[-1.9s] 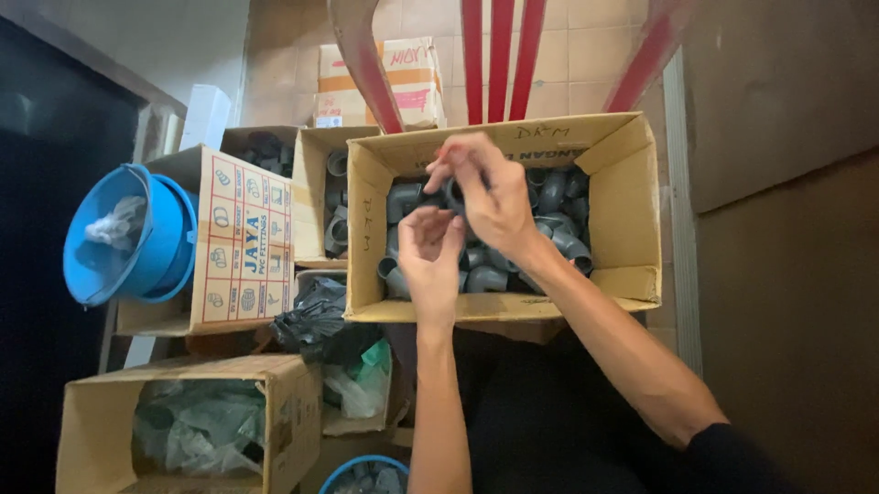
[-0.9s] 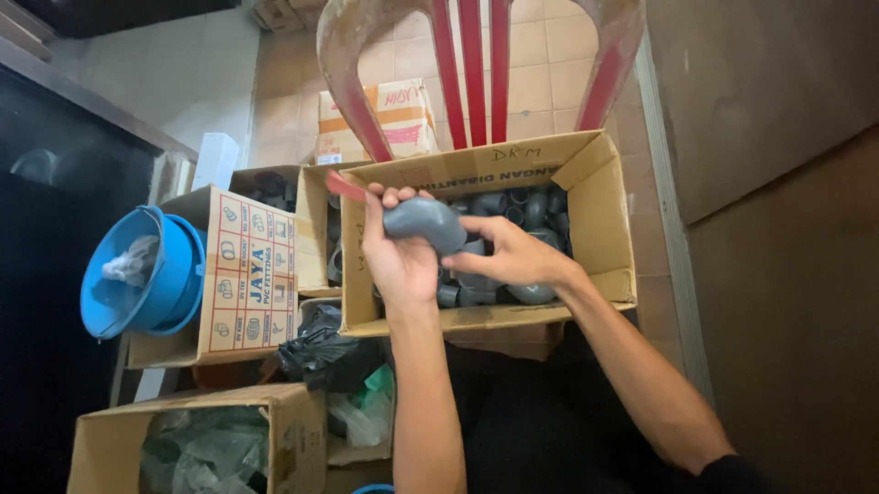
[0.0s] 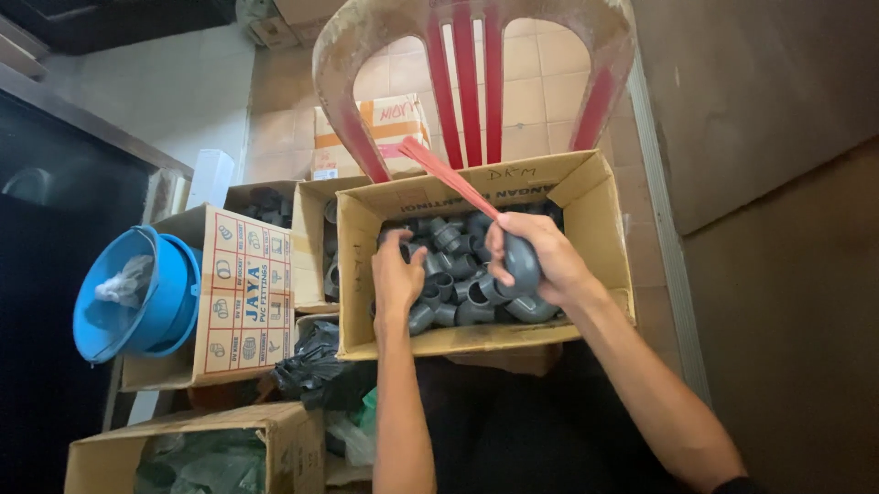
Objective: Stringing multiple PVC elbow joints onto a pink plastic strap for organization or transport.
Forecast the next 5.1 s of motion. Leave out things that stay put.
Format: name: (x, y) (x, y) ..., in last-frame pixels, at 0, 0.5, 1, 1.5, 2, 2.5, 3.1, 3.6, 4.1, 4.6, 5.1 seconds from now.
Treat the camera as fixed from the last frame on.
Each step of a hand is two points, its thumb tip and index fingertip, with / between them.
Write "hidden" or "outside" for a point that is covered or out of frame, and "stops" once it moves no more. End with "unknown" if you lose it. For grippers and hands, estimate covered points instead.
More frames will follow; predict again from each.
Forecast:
pink plastic strap: (460, 185) (413, 176) (414, 165) (395, 190) (465, 226) (426, 205) (426, 173) (425, 147) (413, 164) (351, 236) (459, 277)
gray PVC elbow: (519, 263) (461, 259) (446, 250) (410, 238) (396, 240) (392, 237) (391, 238) (391, 238) (391, 238) hidden hidden
gray PVC elbow: hidden hidden hidden hidden (492, 297) (492, 297) (492, 297) (487, 265) (484, 266) (395, 253) (383, 235)
left hand: (422, 248)/(411, 234) (411, 264)/(406, 253) (472, 268)/(453, 243) (434, 244)/(428, 235) (411, 250)/(387, 241) (401, 253)/(391, 253) (480, 313)/(463, 246) (509, 289)/(502, 280) (495, 280)/(486, 246) (407, 252)/(414, 237) (396, 225)/(414, 239)
right hand: (498, 218)/(494, 248) (440, 216)/(425, 236) (439, 216)/(419, 216) (444, 251)/(444, 223) (501, 228)/(502, 255) (459, 209)/(463, 234) (460, 185)/(454, 205) (454, 173)/(448, 190) (438, 197)/(433, 220) (445, 256)/(451, 282) (502, 280)/(508, 303)

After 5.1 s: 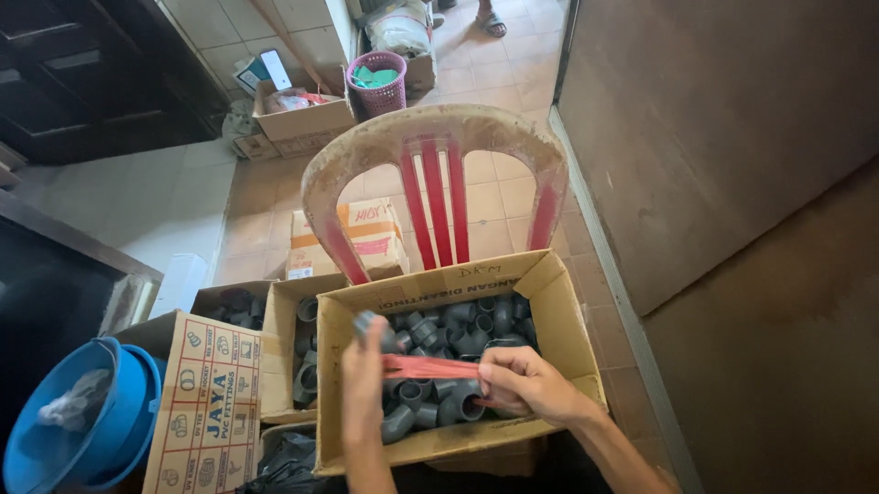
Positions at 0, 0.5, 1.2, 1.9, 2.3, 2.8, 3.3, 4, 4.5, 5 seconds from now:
pink plastic strap: (442, 368) (408, 330) (397, 291) (384, 316) (421, 365) (443, 365) (405, 316) (401, 282) (424, 276) (430, 356)
gray PVC elbow: (464, 402) hidden hidden (424, 365) (384, 347) (378, 337) (374, 338) hidden hidden hidden
gray PVC tee fitting: hidden hidden hidden hidden hidden hidden hidden (459, 377) (427, 352) (387, 341)
left hand: (380, 321)/(396, 333) (418, 369)/(386, 352) (516, 406)/(493, 365) (430, 350)/(409, 332) (383, 335)/(366, 336) (387, 340)/(368, 332) (394, 357)/(366, 337) (487, 380)/(473, 341) (436, 338)/(430, 321) (380, 322)/(362, 310)
right hand: (483, 368)/(489, 391) (451, 344)/(451, 369) (436, 313)/(435, 337) (434, 340)/(421, 346) (447, 372)/(454, 392) (473, 361)/(480, 389) (453, 328)/(458, 356) (431, 308)/(421, 329) (447, 325)/(424, 300) (452, 361)/(455, 387)

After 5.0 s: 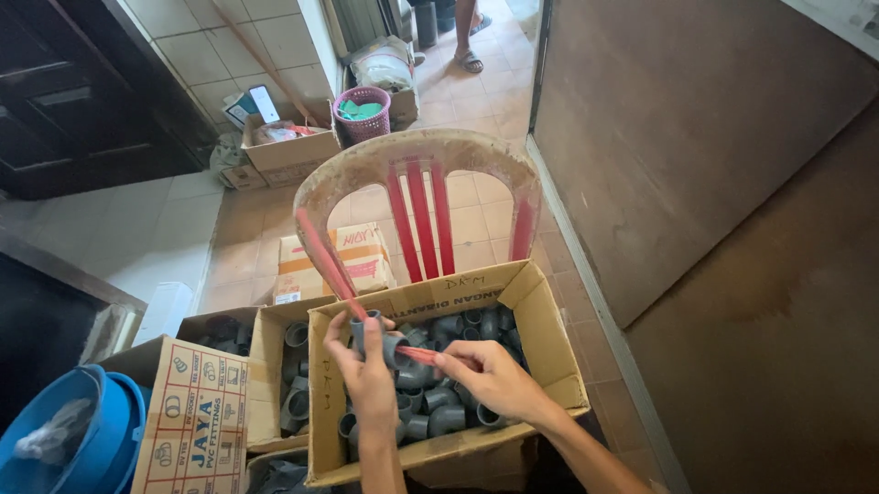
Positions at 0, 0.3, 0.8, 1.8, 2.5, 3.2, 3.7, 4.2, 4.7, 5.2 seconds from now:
pink plastic strap: (416, 354) (426, 354) (428, 342) (396, 288) (425, 292) (431, 370) (384, 309) (439, 357) (467, 350) (442, 346)
gray PVC elbow: (490, 413) (490, 413) (490, 413) (461, 377) (429, 349) (383, 343) (403, 332) (371, 331) (349, 338) (356, 342)
left hand: (369, 323)/(350, 314) (366, 321)/(353, 327) (378, 354)/(361, 345) (489, 381)/(471, 365) (438, 350)/(435, 339) (368, 325)/(379, 314) (393, 311)/(404, 303) (356, 312)/(363, 306) (342, 320)/(344, 325) (381, 335)/(355, 341)
right hand: (437, 357)/(441, 383) (459, 353)/(464, 384) (464, 333)/(465, 363) (421, 289)/(416, 309) (446, 314)/(417, 339) (444, 372)/(445, 383) (430, 356)/(447, 377) (473, 365)/(468, 375) (521, 349)/(535, 359) (493, 349)/(484, 346)

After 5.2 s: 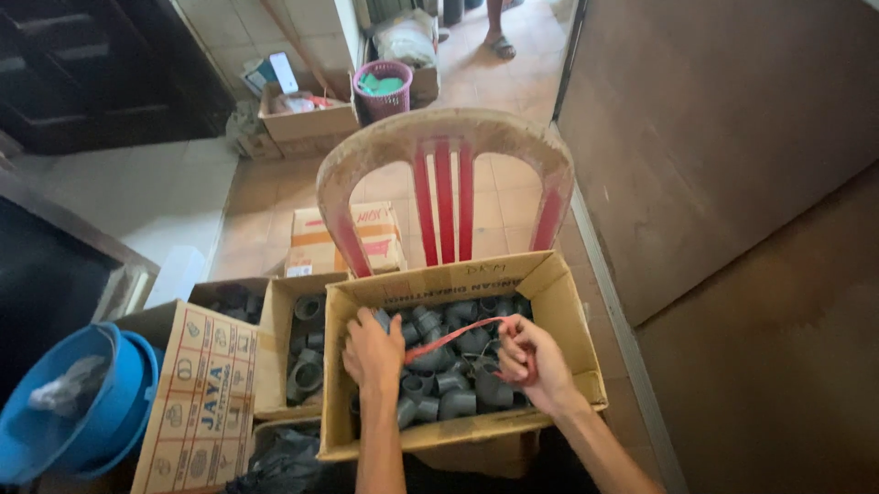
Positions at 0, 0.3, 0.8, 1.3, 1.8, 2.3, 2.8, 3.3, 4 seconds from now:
pink plastic strap: (460, 332) (494, 355) (473, 304) (459, 282) (453, 253) (448, 266) (378, 295) (451, 352) (466, 389)
gray PVC elbow: hidden hidden hidden hidden hidden (458, 360) (427, 342) stops
left hand: (397, 316)/(370, 320) (381, 301)/(357, 311) (387, 306)/(348, 305) (383, 321)/(361, 312) (507, 376)/(502, 340) (464, 342)/(476, 352) (398, 303)/(422, 320) (400, 294)/(427, 314) (432, 300)/(438, 317)
right hand: (512, 339)/(503, 335) (560, 357)/(576, 376) (515, 322)/(507, 321) (491, 296)/(483, 300) (468, 282)/(456, 294) (456, 287)/(441, 293) (466, 356)/(451, 347) (454, 354)/(459, 378) (451, 376)/(448, 381)

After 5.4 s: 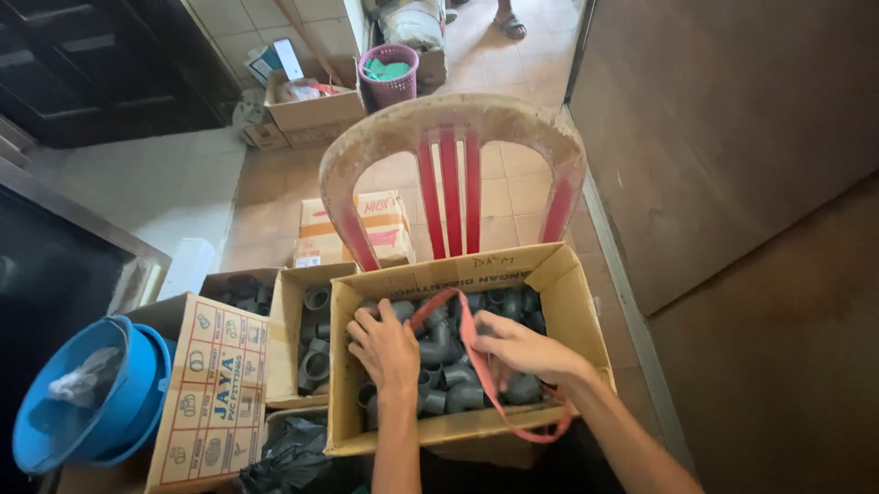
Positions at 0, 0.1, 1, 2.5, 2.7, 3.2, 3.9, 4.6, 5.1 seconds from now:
pink plastic strap: (475, 350) (461, 351) (396, 345) (458, 300) (462, 295) (448, 341) (449, 341) (475, 317) (486, 306)
gray PVC tee fitting: hidden hidden hidden (416, 314) (423, 316) (398, 311) (401, 315) (380, 305) (413, 302)
left hand: (405, 327)/(384, 307) (410, 327)/(391, 307) (526, 397)/(511, 392) (414, 300)/(418, 288) (424, 304)/(429, 300) (387, 295)/(404, 282) (395, 302)/(400, 282) (382, 296)/(371, 285) (412, 320)/(409, 292)
right hand: (474, 341)/(470, 347) (455, 336)/(455, 344) (386, 329)/(383, 335) (471, 387)/(460, 371) (444, 341)/(451, 354) (481, 367)/(486, 377) (483, 363)/(494, 381) (517, 331)/(516, 355) (508, 332)/(518, 303)

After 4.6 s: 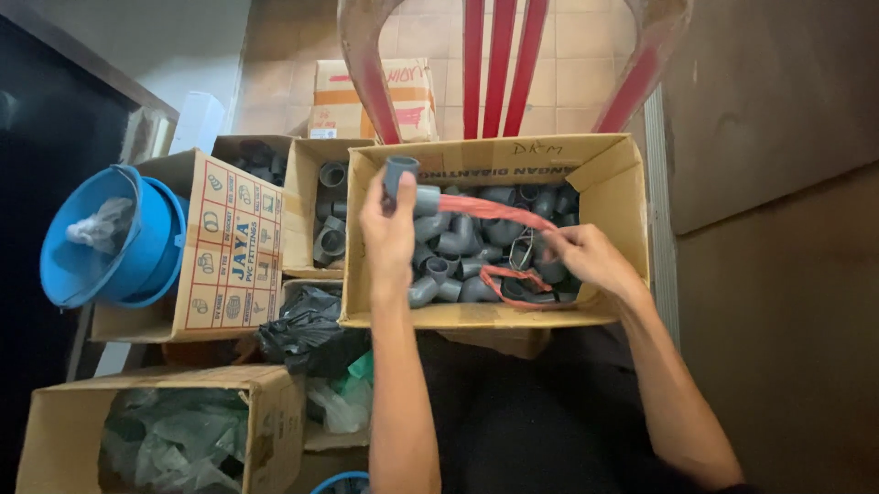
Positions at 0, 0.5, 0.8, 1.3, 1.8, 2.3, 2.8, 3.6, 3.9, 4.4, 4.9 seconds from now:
pink plastic strap: (508, 214) (523, 205) (507, 222) (472, 218) (497, 224) (511, 208) (449, 266) (452, 296) (463, 288) (468, 287) (474, 283)
gray PVC tee fitting: (408, 187) (442, 189) (446, 193) (430, 194) (430, 194) (430, 194) (430, 194) (431, 184) (486, 194) (510, 208) (493, 220)
left hand: (411, 176)/(399, 163) (438, 209)/(438, 177) (437, 205)/(444, 175) (436, 242)/(441, 207) (461, 249)/(464, 233) (481, 302)/(483, 224) (412, 203)/(432, 196) (397, 230)/(414, 234) (424, 244)/(421, 222) (433, 242)/(435, 227) (451, 241)/(456, 224)
right hand: (553, 236)/(546, 260) (543, 235)/(559, 205) (478, 280)/(501, 287) (490, 246)/(491, 261) (548, 231)/(541, 223) (522, 253)/(483, 234) (537, 289)/(536, 288) (444, 196)/(444, 185) (490, 211)/(497, 191) (507, 225)/(508, 189) (490, 239)/(488, 201)

